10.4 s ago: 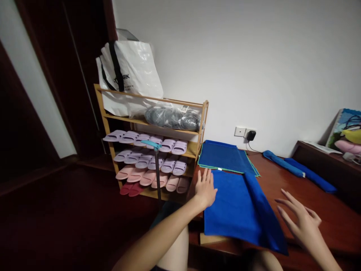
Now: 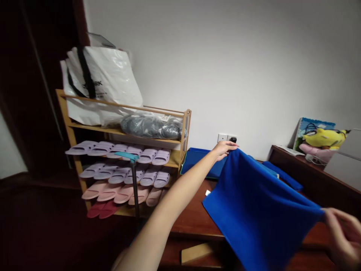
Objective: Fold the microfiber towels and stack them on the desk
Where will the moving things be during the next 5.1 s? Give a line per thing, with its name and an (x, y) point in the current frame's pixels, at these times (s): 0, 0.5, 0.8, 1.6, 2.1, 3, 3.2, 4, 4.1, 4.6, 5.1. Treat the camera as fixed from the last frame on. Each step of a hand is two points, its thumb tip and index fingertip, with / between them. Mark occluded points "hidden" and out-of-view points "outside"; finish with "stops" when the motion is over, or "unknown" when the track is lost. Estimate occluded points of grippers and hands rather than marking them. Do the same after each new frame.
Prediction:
bright blue microfiber towel: (259, 211) (245, 185) (240, 177) (246, 175) (244, 165) (225, 161) (222, 164) (223, 189) (219, 199) (209, 206) (206, 201)
left hand: (239, 148)/(239, 147) (213, 124)/(212, 119) (206, 124)/(204, 119) (214, 130)/(208, 129) (212, 124)/(212, 121) (196, 121)/(194, 124) (191, 121)/(189, 124) (171, 135)/(164, 142) (174, 147)/(169, 154) (184, 168)/(183, 168) (199, 176)/(198, 169)

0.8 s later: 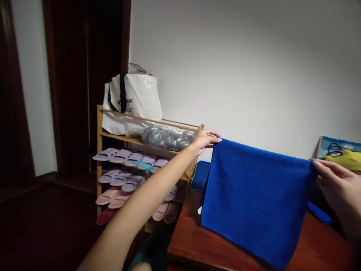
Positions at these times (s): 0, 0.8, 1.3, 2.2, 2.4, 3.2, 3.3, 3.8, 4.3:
bright blue microfiber towel: (257, 199) (263, 197) (261, 185) (240, 177) (237, 180) (238, 207) (233, 217) (219, 228) (215, 220)
stack of blue and green towels: (200, 177) (200, 177) (200, 177) (200, 177) (200, 177) (200, 177) (200, 177) (200, 177) (216, 172)
left hand: (222, 141)/(220, 137) (228, 147)/(223, 145) (226, 140)/(226, 137) (212, 137)/(209, 139) (207, 137)/(205, 140) (192, 152)/(185, 157) (192, 163)/(187, 169) (195, 182)/(194, 182) (210, 192)/(209, 184)
right hand: (314, 165)/(314, 160) (311, 158)/(312, 155) (308, 152)/(310, 149) (288, 157)/(289, 157) (286, 159)/(286, 160) unknown

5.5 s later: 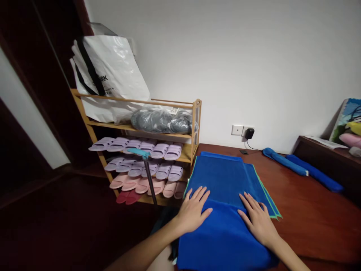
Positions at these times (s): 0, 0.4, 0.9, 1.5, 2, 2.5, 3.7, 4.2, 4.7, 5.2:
bright blue microfiber towel: (225, 239) (227, 237) (228, 229) (229, 233) (259, 252) (250, 198) (233, 192) (223, 184) (223, 186) (217, 187)
stack of blue and green towels: (228, 181) (258, 187) stops
left hand: (211, 208)/(211, 192) (197, 206)/(196, 203) (196, 195)/(195, 195) (195, 209)/(197, 208) (178, 204)/(175, 209) (194, 114)/(187, 124) (201, 131)/(200, 138) (201, 143)/(200, 142) unknown
right hand: (240, 212)/(239, 195) (257, 219)/(257, 214) (265, 208)/(263, 205) (264, 223)/(259, 212) unknown

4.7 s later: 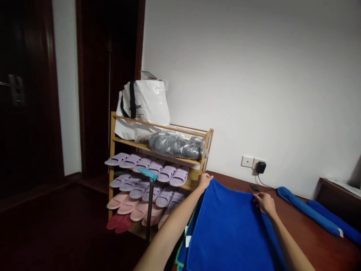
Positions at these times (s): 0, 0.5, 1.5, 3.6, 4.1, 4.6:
bright blue microfiber towel: (231, 230) (225, 230) (238, 243) stops
right hand: (253, 194)/(255, 197) (239, 200)/(238, 194) outside/(252, 263) (276, 259)/(274, 259) (267, 256)/(268, 265) outside

